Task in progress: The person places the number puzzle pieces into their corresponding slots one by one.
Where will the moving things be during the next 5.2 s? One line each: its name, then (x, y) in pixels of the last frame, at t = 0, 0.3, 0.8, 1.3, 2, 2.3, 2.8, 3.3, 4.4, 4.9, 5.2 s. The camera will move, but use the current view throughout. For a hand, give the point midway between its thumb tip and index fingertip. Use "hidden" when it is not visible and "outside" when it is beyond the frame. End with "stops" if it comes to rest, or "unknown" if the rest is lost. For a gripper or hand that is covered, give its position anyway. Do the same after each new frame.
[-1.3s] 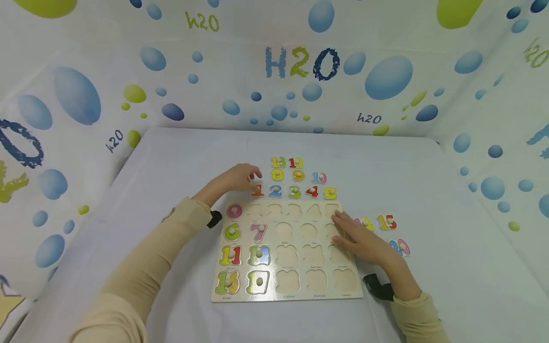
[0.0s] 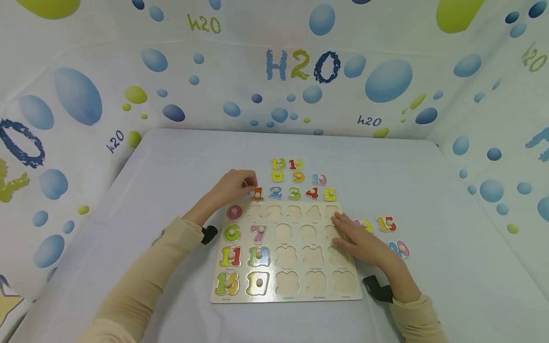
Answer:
orange number 1 piece: (256, 192) (254, 202) (253, 211) stops
yellow number 5 piece: (330, 194) (330, 194) (330, 194) (330, 194) (330, 194) (330, 194) (330, 194) (328, 194) (332, 192) (334, 213) (331, 213)
left hand: (248, 189) (245, 196) (247, 206) (247, 211) (223, 221) (222, 226) (221, 226) unknown

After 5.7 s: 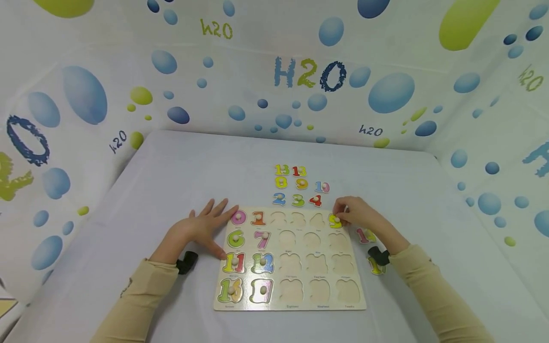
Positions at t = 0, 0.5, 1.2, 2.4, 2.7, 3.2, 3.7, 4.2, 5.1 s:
red number 4 piece: (316, 200) (316, 200) (316, 198) (316, 217) stops
blue and pink number 10 piece: (322, 187) (322, 187) (322, 187) (322, 187) (322, 187) (322, 187) (320, 185) (326, 191) (339, 237)
right hand: (329, 216) (326, 205) (310, 199) (308, 213) (309, 214) (313, 185) (315, 185) (323, 188) (334, 232)

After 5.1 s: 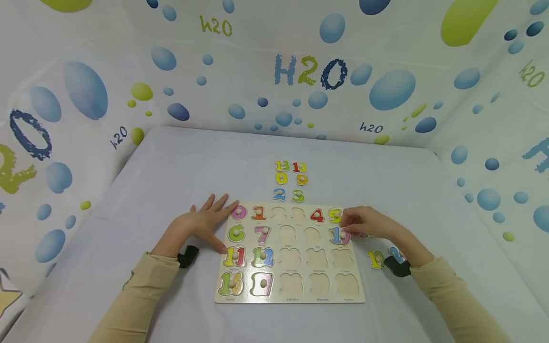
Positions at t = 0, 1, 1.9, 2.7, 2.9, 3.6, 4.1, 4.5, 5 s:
green number 3 piece: (298, 195) (298, 195) (297, 197) (299, 215) stops
right hand: (336, 230) (300, 192) (292, 195) (295, 209) (294, 210) (284, 201) (271, 196) (274, 193) (278, 197)

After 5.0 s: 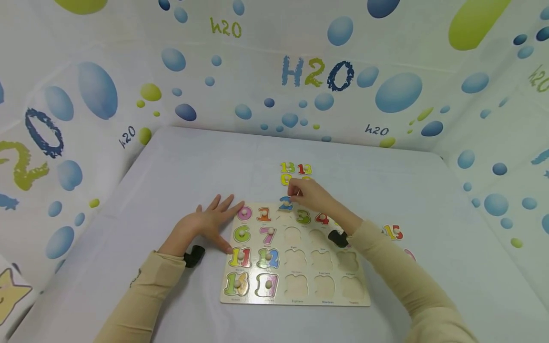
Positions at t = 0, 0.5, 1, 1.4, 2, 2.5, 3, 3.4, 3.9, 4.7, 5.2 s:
blue number 2 piece: (286, 203) (284, 214) stops
orange-yellow number 9 piece: (308, 181) (308, 181) (308, 181) (308, 181) (306, 180) (308, 183) (319, 215) (320, 236) stops
right hand: (283, 198) (281, 209) (279, 211) (284, 197) (298, 181) (302, 181) (316, 210) (316, 229) (312, 232) (299, 169) (300, 172)

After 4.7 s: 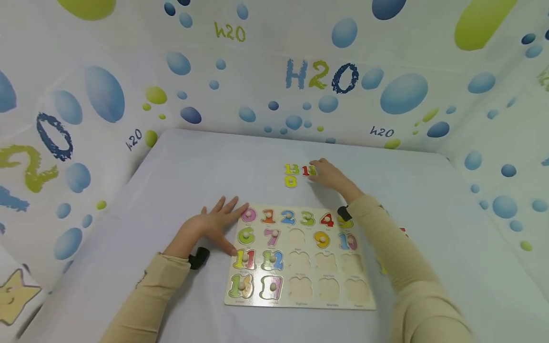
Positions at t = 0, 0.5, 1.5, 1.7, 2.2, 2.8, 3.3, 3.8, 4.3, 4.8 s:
red and yellow number 18 piece: (309, 171) (309, 172) (298, 223) (298, 253) (300, 284) (300, 288) stops
right hand: (304, 170) (304, 174) (299, 218) (297, 248) (298, 276) (295, 280) (296, 281) (287, 230) (284, 177) (284, 180)

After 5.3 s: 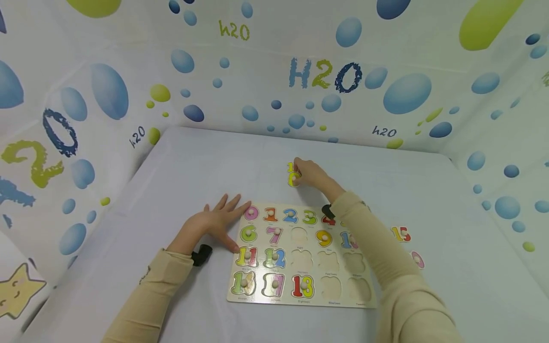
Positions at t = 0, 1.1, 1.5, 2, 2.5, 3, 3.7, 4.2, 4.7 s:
yellow number 8 piece: (293, 180) (301, 215) (301, 230) (301, 235) stops
right hand: (288, 177) (297, 208) (297, 222) (296, 226) (293, 230) (292, 231) (284, 174) (288, 168) (291, 171)

